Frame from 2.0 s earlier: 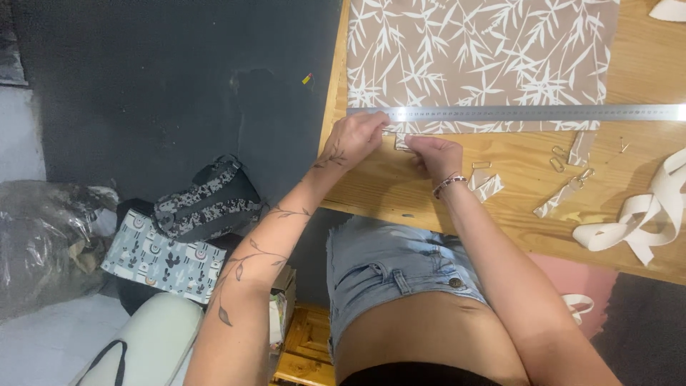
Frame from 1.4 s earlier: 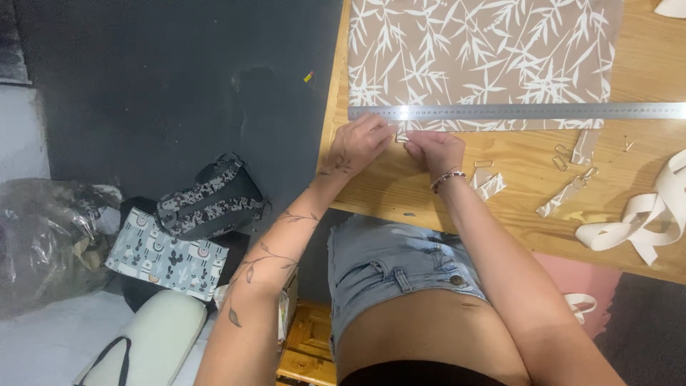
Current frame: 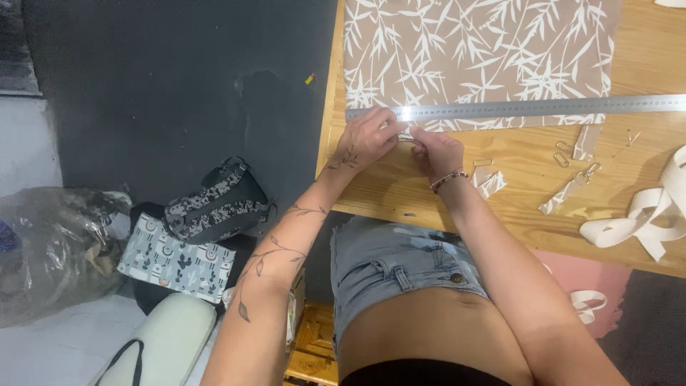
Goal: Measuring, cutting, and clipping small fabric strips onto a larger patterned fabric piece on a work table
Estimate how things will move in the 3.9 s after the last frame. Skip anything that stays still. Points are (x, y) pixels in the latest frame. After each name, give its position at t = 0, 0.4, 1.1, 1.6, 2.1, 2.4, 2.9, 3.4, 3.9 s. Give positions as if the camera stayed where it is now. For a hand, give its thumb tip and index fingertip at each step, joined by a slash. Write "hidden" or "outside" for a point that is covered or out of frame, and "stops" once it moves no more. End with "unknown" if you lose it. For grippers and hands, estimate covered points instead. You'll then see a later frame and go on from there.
small patterned fabric tab with metal ring: (405, 134) (406, 135) (410, 134) (409, 127) (409, 123) (415, 122) (409, 121) stops
long steel ruler: (528, 108) (528, 108) (532, 109) (534, 109) (534, 107) (551, 107) stops
left hand: (396, 129)/(395, 134) (399, 127)/(402, 131) (402, 129)/(403, 130) (406, 126)/(407, 125) (414, 126)/(404, 122) (415, 122)/(410, 116) (415, 119)/(409, 114) (414, 119)/(407, 114) (413, 125)/(409, 116)
right hand: (409, 129)/(418, 138) (410, 129)/(421, 138) (425, 137)/(430, 136) (421, 125)/(422, 126) (415, 120)/(421, 120) (425, 122)/(426, 117) (598, 177)/(604, 172) (623, 159)/(617, 160) (499, 136)/(499, 133)

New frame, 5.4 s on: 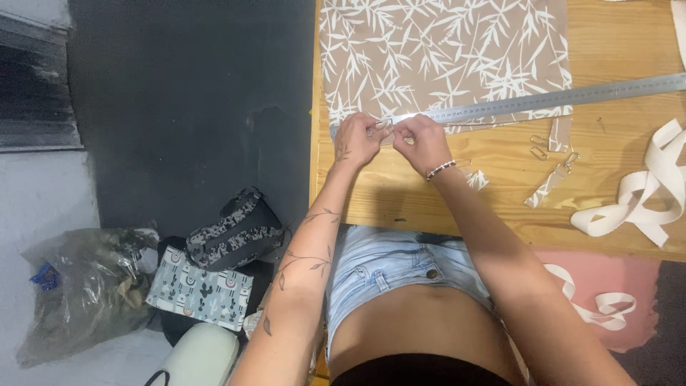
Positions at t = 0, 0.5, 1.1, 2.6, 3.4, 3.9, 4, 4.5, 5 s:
small patterned fabric tab with metal ring: (386, 132) (385, 132) (385, 132) (385, 133) (388, 132) (394, 143) (401, 155) (427, 190) (426, 192)
left hand: (385, 132)/(380, 132) (385, 133)/(381, 130) (383, 136)/(380, 133) (377, 136)/(383, 127) (376, 133)/(384, 131) (392, 154)/(393, 144) (397, 165)/(402, 160) (419, 199)/(429, 186) (417, 194)/(410, 174)
right hand: (393, 134)/(396, 133) (395, 133)/(394, 131) (396, 130)/(395, 128) (397, 137)/(399, 127) (399, 136)/(402, 131) (425, 174)/(425, 169) (431, 173)/(429, 172) (429, 192)/(430, 180) (438, 193)/(440, 175)

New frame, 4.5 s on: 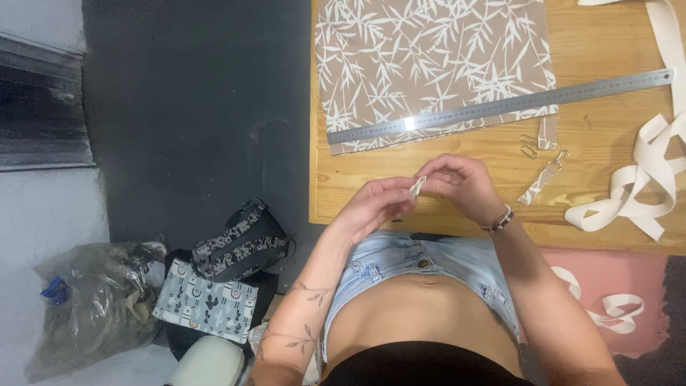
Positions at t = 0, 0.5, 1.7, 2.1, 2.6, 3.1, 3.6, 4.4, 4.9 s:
small patterned fabric tab with metal ring: (417, 187) (413, 187) (407, 194) (405, 201) (407, 201) (419, 189) (422, 194) (441, 206) (440, 198)
left hand: (409, 194)/(418, 183) (404, 188)/(398, 169) (433, 220)/(386, 160) (420, 202)/(395, 167) (424, 205)/(396, 173) (426, 214)/(415, 202) (432, 211)/(424, 201) (454, 236)/(441, 205) (438, 217)/(425, 190)
right hand: (419, 188)/(418, 176) (425, 187)/(427, 170) (430, 199)/(432, 179) (426, 202)/(429, 185) (429, 200)/(432, 177) (438, 203)/(444, 187) (438, 209)/(448, 187) (459, 206)/(454, 195) (454, 206)/(453, 196)

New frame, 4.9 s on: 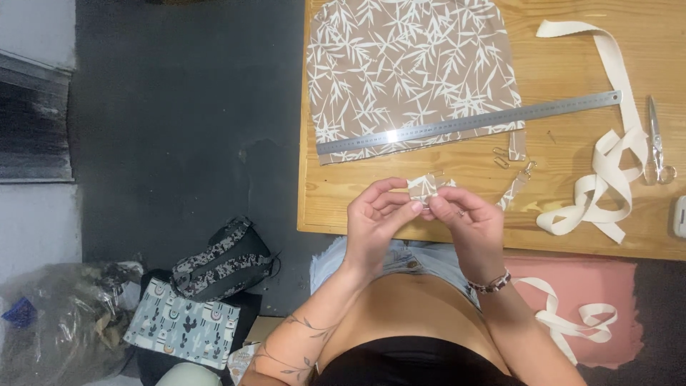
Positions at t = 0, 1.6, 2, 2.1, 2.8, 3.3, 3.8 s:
small patterned fabric tab with metal ring: (422, 192) (424, 192) (437, 179) (440, 178) (433, 179) (388, 167) (381, 173)
right hand: (435, 201)/(434, 192) (431, 194)/(434, 184) (444, 181)/(449, 174) (447, 179)/(451, 172) (440, 178)/(442, 170) (391, 166)/(396, 155) (384, 171)/(390, 167)

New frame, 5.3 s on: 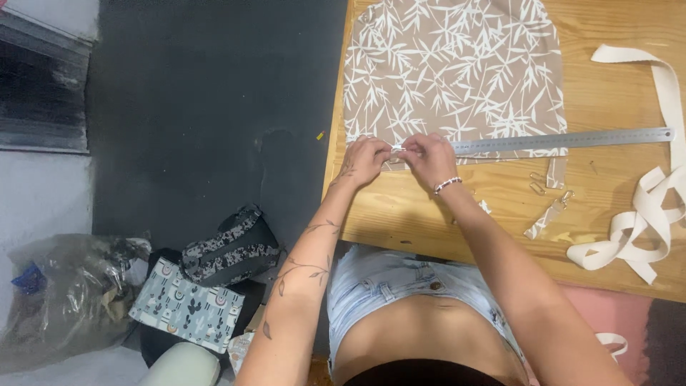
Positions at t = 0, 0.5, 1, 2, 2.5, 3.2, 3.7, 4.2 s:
small patterned fabric tab with metal ring: (396, 158) (398, 155) (398, 157) (401, 159) (416, 171) (425, 182) (428, 190) (424, 194)
left hand: (390, 154)/(392, 153) (395, 159)/(391, 154) (397, 158)/(392, 154) (403, 163)/(397, 153) (423, 180)/(414, 160) (428, 188)/(417, 168) (433, 196)/(425, 179) (428, 199)/(421, 184)
right hand: (402, 155)/(405, 148) (400, 152)/(402, 144) (400, 152)/(400, 143) (400, 158)/(403, 151) (418, 172)/(420, 165) (428, 174)/(429, 169) (431, 179)/(430, 174) (425, 192)/(425, 182)

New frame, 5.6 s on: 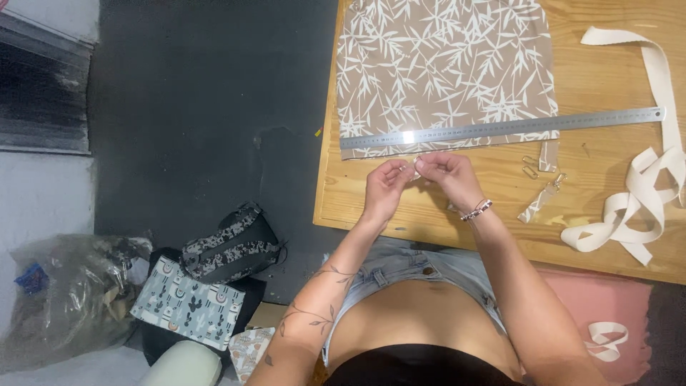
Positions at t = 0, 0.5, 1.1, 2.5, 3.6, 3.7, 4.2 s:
small patterned fabric tab with metal ring: (415, 168) (411, 165) (410, 172) (432, 192) (420, 193) (423, 192) (412, 189)
left hand: (413, 169)/(410, 162) (407, 169)/(403, 163) (416, 174)/(413, 167) (432, 196)/(430, 190) (426, 185)/(426, 185) (427, 185)/(426, 181) (413, 195)/(411, 170)
right hand: (416, 164)/(417, 159) (416, 170)/(420, 158) (418, 180)/(431, 151) (437, 197)/(438, 195) (425, 188)/(425, 177) (427, 185)/(427, 176) (413, 196)/(416, 181)

